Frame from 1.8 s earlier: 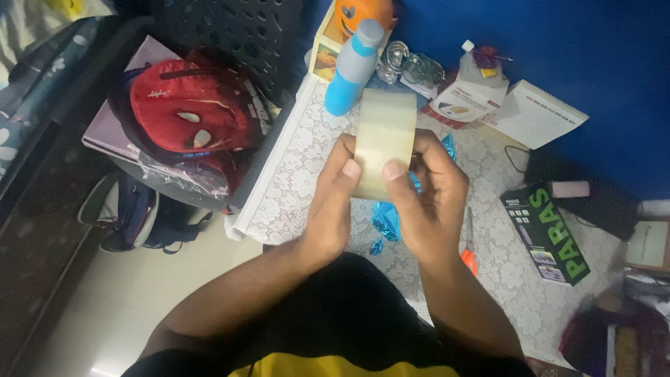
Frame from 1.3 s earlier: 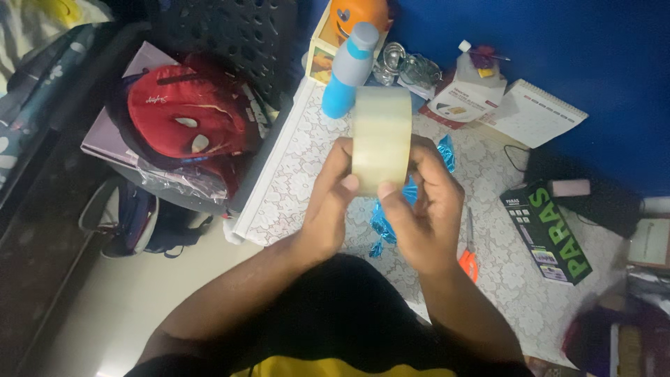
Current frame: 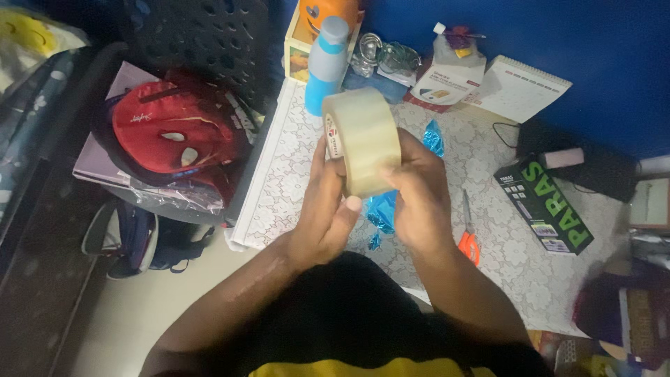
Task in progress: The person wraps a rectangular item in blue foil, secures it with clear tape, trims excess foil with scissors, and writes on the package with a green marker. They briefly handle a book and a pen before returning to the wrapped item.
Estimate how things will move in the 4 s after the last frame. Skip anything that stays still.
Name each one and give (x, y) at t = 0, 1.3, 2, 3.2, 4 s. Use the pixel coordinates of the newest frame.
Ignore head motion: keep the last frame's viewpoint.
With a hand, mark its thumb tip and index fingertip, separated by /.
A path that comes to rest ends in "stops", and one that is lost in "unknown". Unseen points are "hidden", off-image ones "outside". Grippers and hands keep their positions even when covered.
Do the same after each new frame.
roll of clear tape: (362, 141) (347, 127) (357, 128) (368, 159) (332, 221)
left hand: (356, 198)/(361, 164) (352, 184)/(340, 136) (361, 189)/(350, 148) (368, 178)/(353, 133) (331, 222)/(332, 209)
right hand: (390, 171)/(367, 143) (377, 166)/(383, 155) (384, 170)/(392, 160) (385, 161)/(382, 153) (379, 142)/(387, 132)

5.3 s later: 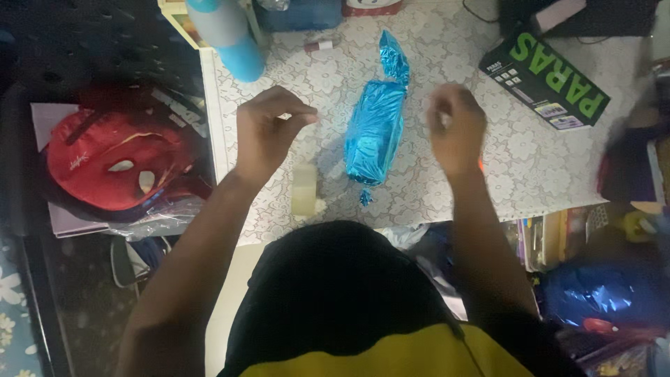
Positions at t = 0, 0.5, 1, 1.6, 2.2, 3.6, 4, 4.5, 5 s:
orange-handled scissors: hidden (456, 157) (461, 166) (354, 157) (445, 163) (447, 168) stops
strip of clear tape: hidden hidden hidden hidden (313, 107) (403, 149) (406, 146) (410, 138) (409, 152)
left hand: (314, 119)/(312, 114) (309, 107)/(311, 103) (312, 115)/(315, 109) (311, 110)/(315, 107) (314, 87)/(317, 83) (374, 131)/(372, 126) (381, 134)/(379, 125) (390, 130)/(391, 129) (397, 156)/(382, 118)
right hand: (430, 113)/(433, 102) (451, 177)/(467, 170) (449, 190)/(462, 162) (370, 175)/(365, 155) (447, 172)/(455, 170) (431, 156)/(431, 154) (432, 152)/(432, 152) (425, 146)/(429, 147) (421, 150)/(424, 151)

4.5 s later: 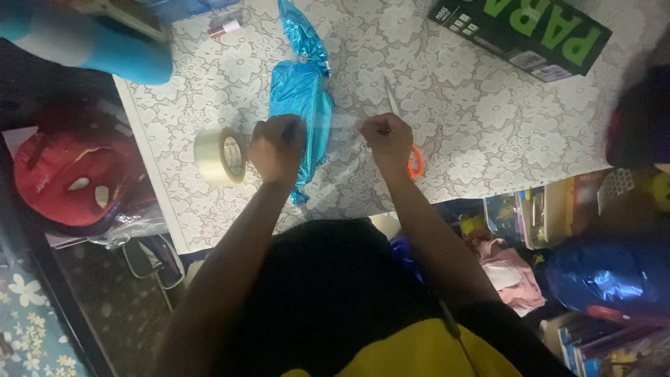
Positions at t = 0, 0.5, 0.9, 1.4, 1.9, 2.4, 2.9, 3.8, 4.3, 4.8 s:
blue foil-wrapped package: (301, 111) (305, 107) (313, 102) (315, 101) (309, 97) (285, 94) (284, 91) (288, 104) (291, 105) (310, 109)
strip of clear tape: (333, 123) (342, 137) (349, 134) (346, 138) (340, 130) (308, 116) hidden hidden hidden hidden
left hand: (298, 121)/(297, 121) (326, 145)/(291, 106) (329, 144)/(310, 88) (329, 149)/(312, 82) (328, 137)/(294, 69) (313, 138)/(250, 69) (308, 143)/(242, 75) (289, 135)/(243, 107) (303, 178)/(276, 151) (281, 181)/(284, 183)
right hand: (361, 126)/(368, 125) (363, 129)/(367, 129) (362, 136)/(369, 134) (358, 132)/(365, 134) (351, 127)/(356, 129) (326, 108)/(322, 107) (324, 101)/(323, 100) (293, 86)/(322, 64) (282, 18)/(298, 6) outside/(354, 3)

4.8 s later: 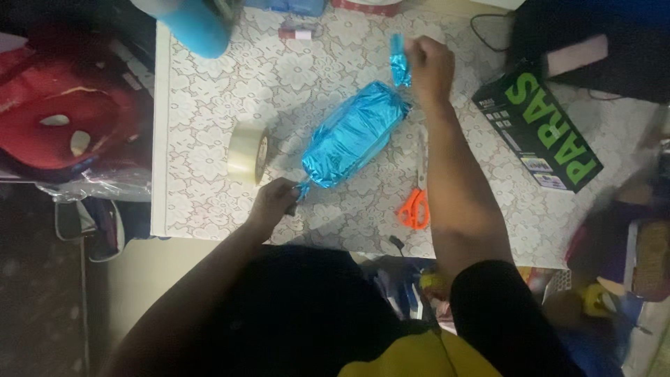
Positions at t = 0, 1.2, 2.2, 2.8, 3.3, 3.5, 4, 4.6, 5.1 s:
blue foil-wrapped package: (354, 134) (375, 132) (391, 130) stops
orange-handled scissors: (417, 195) (417, 195) (455, 157) (458, 135) (465, 134) (463, 130) (469, 127) (482, 139) (454, 151)
left hand: (296, 190)/(297, 193) (333, 172)/(325, 144) (444, 86)/(429, 91) (442, 86)/(428, 88) (442, 90)/(431, 93) (445, 92)/(433, 95) (445, 94)/(430, 95) (443, 98)/(432, 88) (439, 96)/(426, 93)
right hand: (414, 44)/(419, 56) (457, 157)/(462, 161) (445, 175)/(450, 169) (449, 153)/(454, 149) (450, 156)/(460, 148) (449, 156)/(460, 146) (451, 156)/(465, 144) (467, 160)/(471, 158) (438, 169)/(441, 165)

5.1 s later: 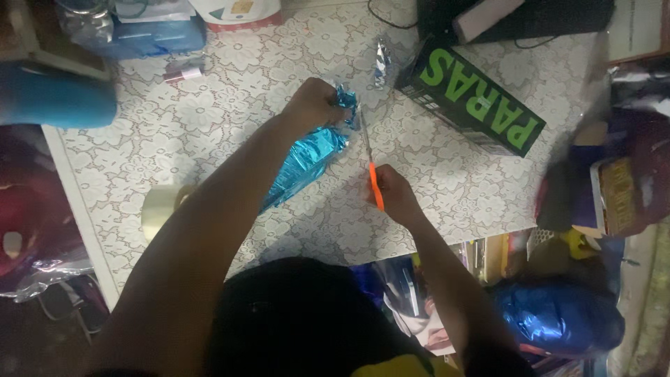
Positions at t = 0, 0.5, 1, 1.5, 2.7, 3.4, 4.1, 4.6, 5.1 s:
blue foil-wrapped package: (304, 162) (305, 161) (305, 161) (290, 167) (246, 167) (277, 167) (287, 165) (274, 160) (276, 153)
orange-handled scissors: (373, 171) (363, 169) (374, 167) (394, 168) (393, 155) stops
left hand: (345, 116)/(333, 115) (345, 115)/(331, 111) (345, 114)/(337, 112) (309, 143)/(294, 98) (198, 182)/(186, 164) (251, 189)/(245, 164) (280, 224)/(245, 167) (244, 203)/(241, 148) (235, 196)/(244, 143)
right hand: (367, 188)/(370, 182) (351, 191)/(367, 179) (365, 187)/(377, 180) (381, 193)/(406, 180) (268, 195)/(262, 147) (265, 185)/(291, 165) (267, 229)/(257, 177) (275, 205)/(284, 152) (276, 202)/(291, 152)

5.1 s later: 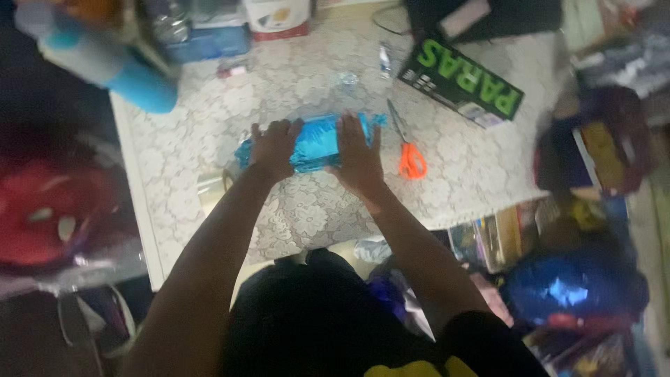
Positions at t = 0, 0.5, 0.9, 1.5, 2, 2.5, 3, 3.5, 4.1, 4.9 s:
blue foil-wrapped package: (316, 142) (326, 112) stops
gold Frontier tin box: (600, 155) (600, 155) (600, 155) (600, 155) (600, 155) outside outside (582, 158) stops
stack of red floral and purple papers: (567, 152) (567, 152) (567, 152) (567, 152) (567, 152) (567, 152) (567, 152) (567, 152) outside (664, 165)
left hand: (289, 170)/(299, 122) (308, 179)/(310, 131) (359, 213)/(367, 190) (496, 202)/(494, 200) (568, 216)/(563, 217) (590, 220)/(584, 217) (574, 209)/(574, 202) (540, 198)/(547, 183) (555, 199)/(559, 188) (558, 202)/(563, 194)
right hand: (326, 171)/(342, 121) (323, 188)/(346, 153) (356, 222)/(350, 195) (500, 215)/(518, 200) (642, 217)/(664, 214) (653, 209)/(665, 201) (618, 195)/(649, 183) (557, 187)/(567, 180) (621, 210)/(628, 210) (581, 187)/(578, 188)

